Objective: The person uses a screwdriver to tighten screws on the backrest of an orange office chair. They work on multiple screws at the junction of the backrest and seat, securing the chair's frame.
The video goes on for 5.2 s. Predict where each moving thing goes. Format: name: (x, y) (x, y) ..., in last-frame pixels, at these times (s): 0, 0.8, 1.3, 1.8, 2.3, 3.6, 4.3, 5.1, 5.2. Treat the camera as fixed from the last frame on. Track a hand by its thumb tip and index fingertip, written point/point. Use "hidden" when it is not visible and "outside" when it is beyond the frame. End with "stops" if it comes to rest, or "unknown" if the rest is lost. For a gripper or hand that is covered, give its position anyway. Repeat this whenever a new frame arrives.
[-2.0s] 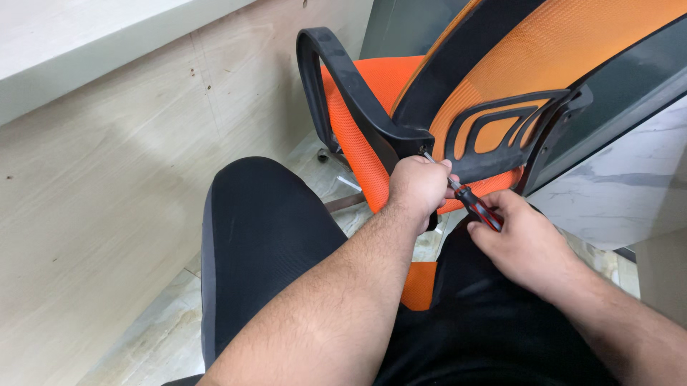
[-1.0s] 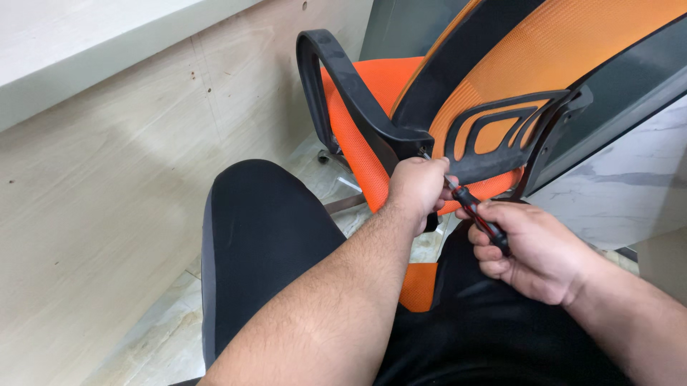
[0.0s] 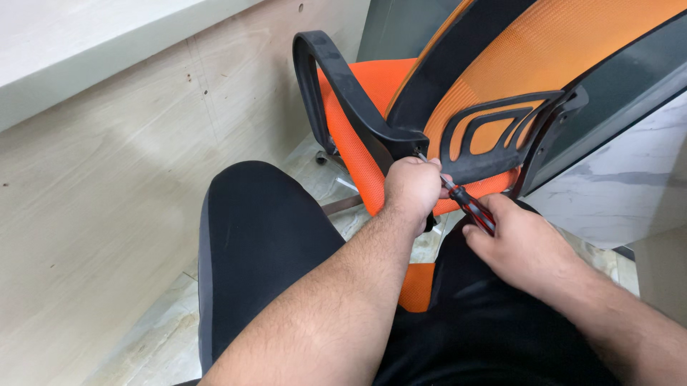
red and black screwdriver: (458, 194) (462, 193) (460, 197) (462, 196) (462, 197) (478, 202) (472, 204) stops
left hand: (436, 161)/(442, 171) (452, 162)/(453, 179) (441, 165)/(446, 179) (446, 162)/(452, 180) (444, 165)/(450, 184) (467, 181)/(468, 191) (461, 184)/(464, 188) (469, 183)/(470, 192) (469, 184)/(472, 188)
right hand: (466, 229)/(483, 219) (472, 207)/(478, 229) (464, 221)/(468, 215) (468, 220)/(470, 215) (469, 220)/(470, 210) (501, 211)/(484, 223) (483, 218)/(481, 230) (489, 205)/(477, 220) (491, 210)/(477, 223)

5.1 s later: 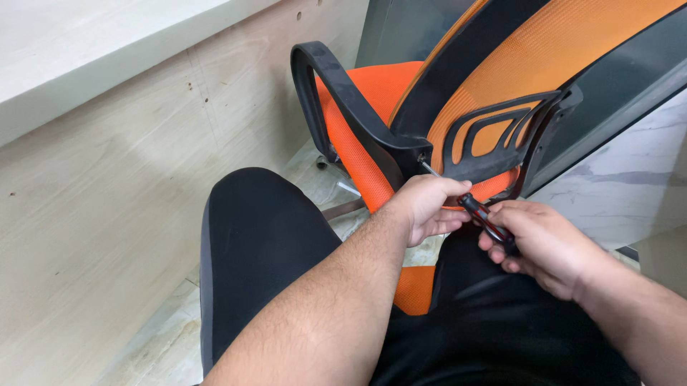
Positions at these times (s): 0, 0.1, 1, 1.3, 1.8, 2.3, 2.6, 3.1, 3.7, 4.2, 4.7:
left hand: (466, 184)/(468, 193) (466, 186)/(469, 189) (474, 188)/(469, 188) (477, 187)/(464, 198) (475, 187)/(465, 195) (474, 193)/(458, 191) (476, 202)/(465, 198) (477, 193)/(471, 193) (476, 191)/(469, 189) stops
right hand: (486, 206)/(475, 221) (488, 211)/(475, 224) (493, 215)/(484, 227) (487, 241)/(503, 213) (477, 240)/(494, 210) (479, 246)/(498, 218) (493, 225)/(482, 225) (497, 216)/(494, 207) (499, 222)/(491, 215) (495, 211)/(486, 214) (498, 206)/(485, 213)

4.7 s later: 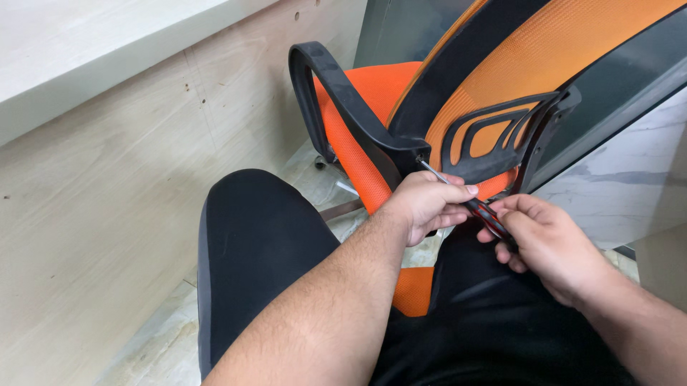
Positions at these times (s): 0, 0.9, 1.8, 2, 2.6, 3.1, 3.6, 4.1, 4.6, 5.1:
red and black screwdriver: (470, 204) (475, 199) (466, 200) (467, 197) (460, 197) (455, 196) (467, 192) (472, 199) (477, 201) (479, 199)
left hand: (476, 187)/(465, 184) (483, 183)/(471, 193) (468, 178)/(463, 192) (470, 178)/(473, 184) (456, 178)/(452, 188) (401, 145)/(377, 173) (406, 139)/(376, 170) (431, 160)/(382, 178) (471, 192)/(471, 204) (475, 190)/(475, 205)
right hand: (497, 206)/(484, 214) (502, 219)/(507, 204) (489, 236)/(503, 207) (493, 203)/(486, 217) (484, 209)/(475, 222) (473, 210)/(473, 218) (496, 208)/(500, 189) (493, 211)/(488, 225) (488, 231)/(497, 211) (494, 225)/(501, 211)

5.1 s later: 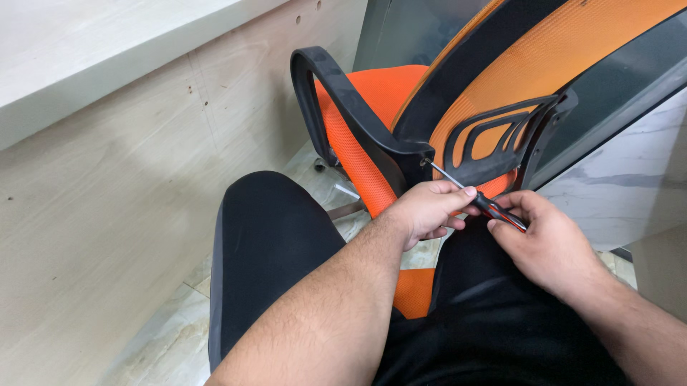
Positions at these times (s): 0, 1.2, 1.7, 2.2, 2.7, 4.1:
right hand: (493, 225)/(500, 210) (488, 210)/(482, 221) (497, 212)/(485, 220) (486, 227)/(491, 219) (477, 234)/(495, 211) (480, 230)/(486, 218)

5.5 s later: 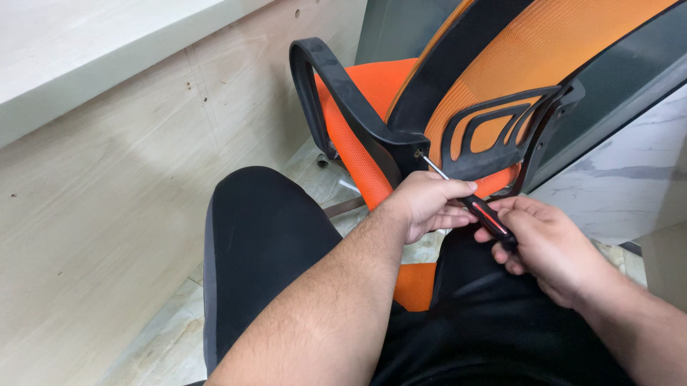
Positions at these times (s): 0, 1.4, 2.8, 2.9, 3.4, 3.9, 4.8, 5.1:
right hand: (493, 209)/(482, 210) (496, 211)/(484, 207) (491, 212)/(476, 211) (490, 219)/(483, 219) (485, 217)/(483, 215) (496, 216)/(485, 215) (497, 217)/(487, 215) (481, 234)/(494, 199)

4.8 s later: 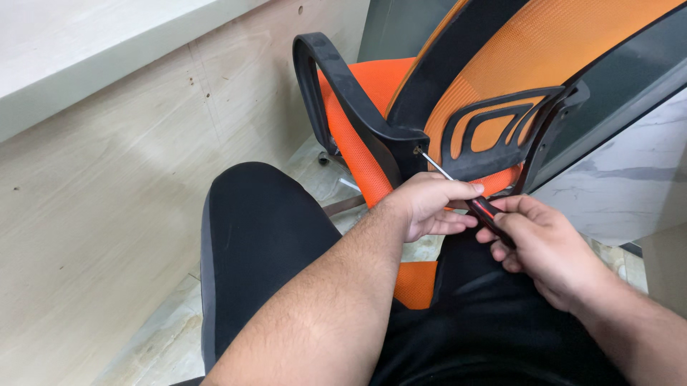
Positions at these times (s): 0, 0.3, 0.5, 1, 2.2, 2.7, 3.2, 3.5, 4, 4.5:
left hand: (480, 187)/(478, 196) (483, 186)/(477, 198) (476, 183)/(474, 193) (478, 183)/(467, 202) (475, 184)/(464, 197) (475, 182)/(459, 203) (480, 187)/(462, 204) (476, 194)/(469, 201) (478, 184)/(461, 205) (476, 187)/(464, 199)
right hand: (498, 217)/(488, 215) (482, 234)/(496, 199) (503, 214)/(491, 207) (473, 236)/(482, 215) (493, 216)/(486, 204) (487, 219)/(495, 203) (481, 229)/(493, 207) (494, 215)/(494, 207) (485, 222)/(496, 208) (475, 232)/(488, 205)

